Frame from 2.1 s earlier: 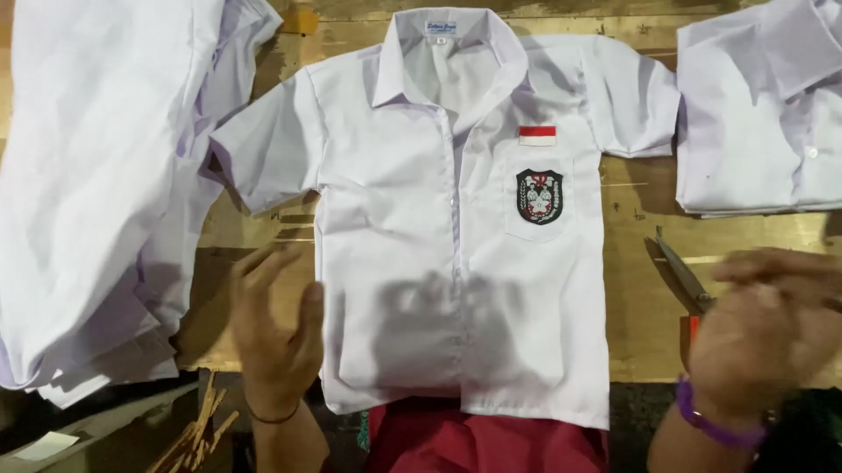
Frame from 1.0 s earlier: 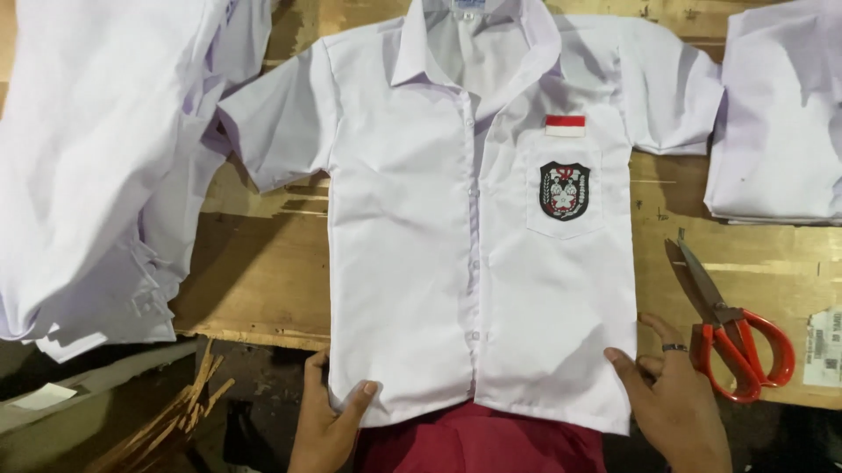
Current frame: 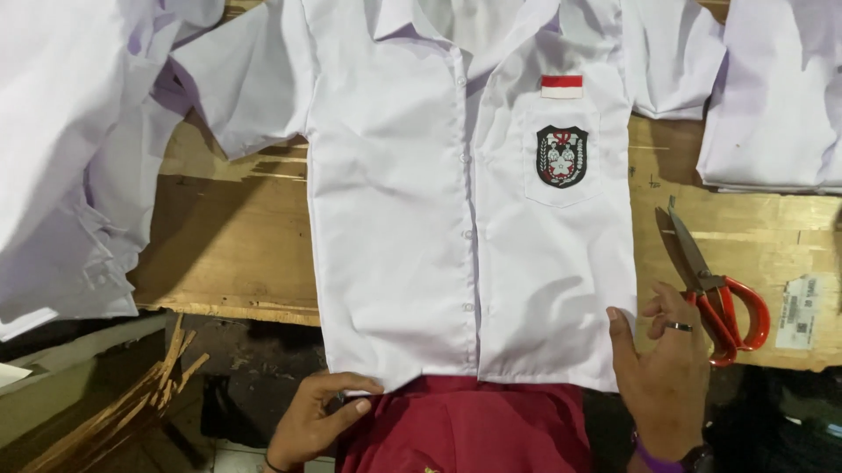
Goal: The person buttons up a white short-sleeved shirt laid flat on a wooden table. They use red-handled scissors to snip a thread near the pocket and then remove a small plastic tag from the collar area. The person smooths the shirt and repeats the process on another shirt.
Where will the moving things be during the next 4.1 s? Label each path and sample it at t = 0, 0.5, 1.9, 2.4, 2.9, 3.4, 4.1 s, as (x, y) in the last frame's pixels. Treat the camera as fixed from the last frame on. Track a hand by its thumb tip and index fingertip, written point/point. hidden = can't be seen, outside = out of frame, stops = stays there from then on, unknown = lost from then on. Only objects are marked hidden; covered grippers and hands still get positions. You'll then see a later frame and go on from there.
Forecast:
white short-sleeved shirt with badge: (470, 179) (473, 182) (471, 161) stops
left hand: (370, 400)/(381, 390) (335, 208)/(343, 163) (465, 293)/(459, 235) (475, 340)/(474, 302) (454, 292)/(458, 272) (457, 283)/(469, 270) (466, 277)/(472, 274)
right hand: (613, 315)/(652, 288) (573, 171)/(578, 147) (480, 347)/(495, 314) (523, 334)/(519, 329) (487, 310)/(494, 290) (485, 284)/(490, 281) (485, 284)/(487, 277)

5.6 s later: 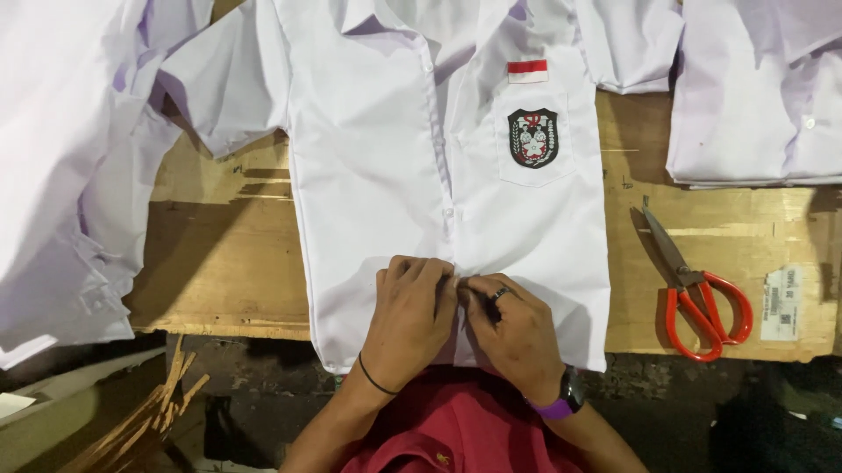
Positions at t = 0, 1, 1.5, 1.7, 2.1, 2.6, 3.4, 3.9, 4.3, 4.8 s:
left hand: (450, 282)/(449, 285) (451, 279)/(450, 281) (452, 283)/(451, 279) (462, 278)/(447, 282) (452, 278)/(447, 284) (449, 280)/(447, 280) (450, 285)/(448, 282) (448, 286)/(450, 280) (456, 297)/(464, 272) (438, 296)/(459, 283)
right hand: (468, 295)/(462, 283) (468, 292)/(469, 282) (483, 292)/(466, 284) (472, 293)/(472, 287) (471, 301)/(472, 281) (472, 298)/(466, 283) (475, 294)/(478, 290) (472, 301)/(475, 278) (480, 293)/(477, 284) (483, 284)/(473, 277)

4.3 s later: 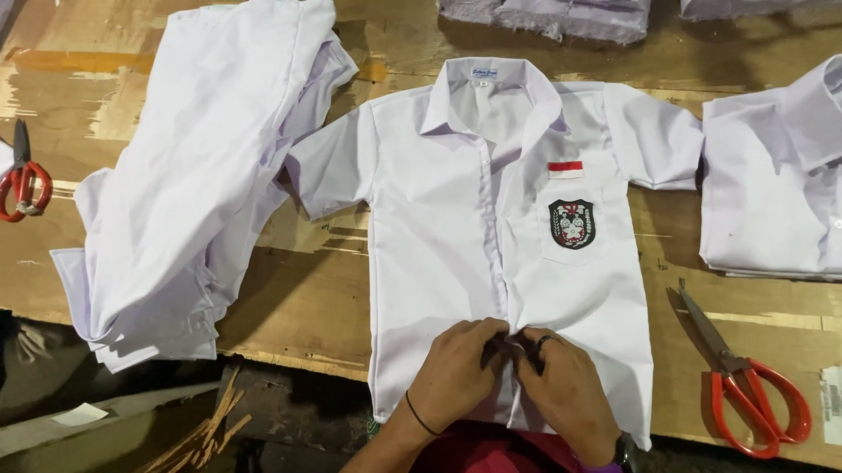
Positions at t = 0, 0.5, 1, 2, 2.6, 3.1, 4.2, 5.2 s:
left hand: (498, 353)/(506, 331) (480, 352)/(501, 342) (492, 342)/(501, 337) (492, 342)/(497, 340) (501, 341)/(499, 338) stops

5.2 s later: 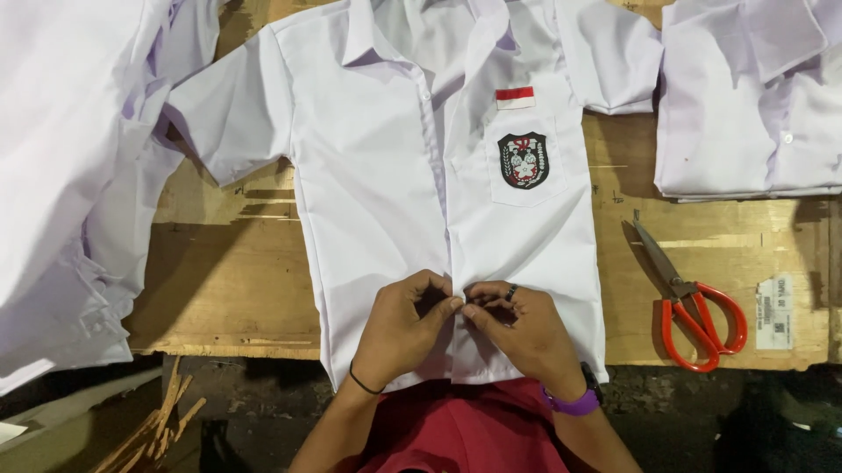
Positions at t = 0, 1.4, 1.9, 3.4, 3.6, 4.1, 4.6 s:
left hand: (456, 299)/(455, 298) (458, 299)/(454, 319) (451, 302)/(453, 313) (462, 302)/(460, 302) (459, 302)/(456, 309) (456, 294)/(452, 315) (455, 297)/(443, 320)
right hand: (470, 305)/(467, 294) (468, 316)/(470, 310) (465, 310)/(463, 320) (471, 298)/(471, 301) (471, 299)/(469, 305) (467, 313)/(469, 302) (461, 312)/(460, 300)

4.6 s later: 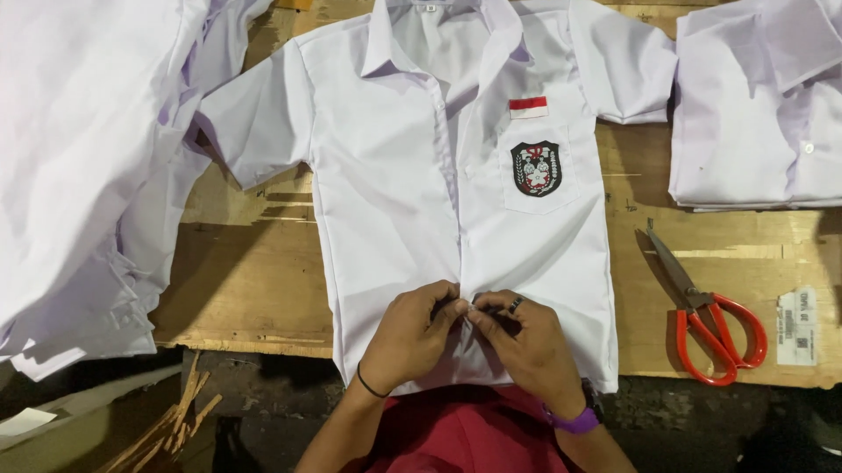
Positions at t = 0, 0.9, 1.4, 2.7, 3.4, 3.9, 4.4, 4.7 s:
left hand: (466, 301)/(453, 323) (455, 336)/(433, 287) (409, 375)/(397, 333) (348, 342)/(323, 311) (352, 368)/(316, 353) (350, 380)/(321, 352) (360, 404)/(382, 378) (363, 414)/(386, 394)
right hand: (471, 316)/(471, 304) (477, 333)/(502, 295) (540, 338)/(561, 301) (411, 423)/(401, 394) (622, 331)/(629, 327) (614, 363)/(626, 356) (616, 373)/(638, 370) (621, 375)/(638, 367)

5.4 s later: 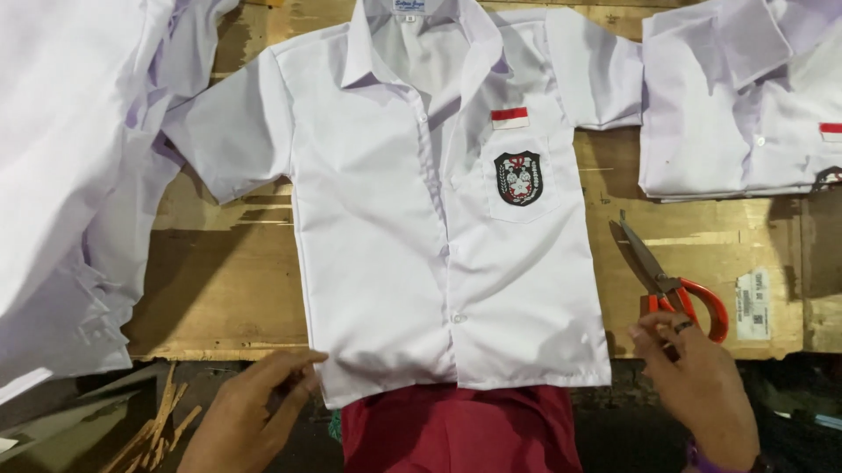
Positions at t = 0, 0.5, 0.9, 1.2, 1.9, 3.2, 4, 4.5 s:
white short-sleeved shirt with badge: (442, 208) (436, 213) (438, 209) (436, 210) (435, 212) (438, 207) (438, 205) (443, 190)
red-handled scissors: (666, 285) (659, 287) (658, 281) (606, 216) (557, 173) (575, 154) (564, 150) (614, 158)
left hand: (313, 382)/(323, 359) (468, 145)/(488, 138) (474, 137)/(477, 141) (469, 133)/(473, 137) (466, 124)/(474, 133) (472, 124)/(474, 128) (465, 126)/(476, 130) (466, 90)/(471, 98)
right hand: (634, 328)/(637, 334) (664, 318)/(687, 287) (665, 315)/(663, 285) (621, 257)/(617, 206) (573, 206)/(566, 154) (597, 175)/(590, 141) (589, 165)/(574, 135) (626, 182)/(627, 141)

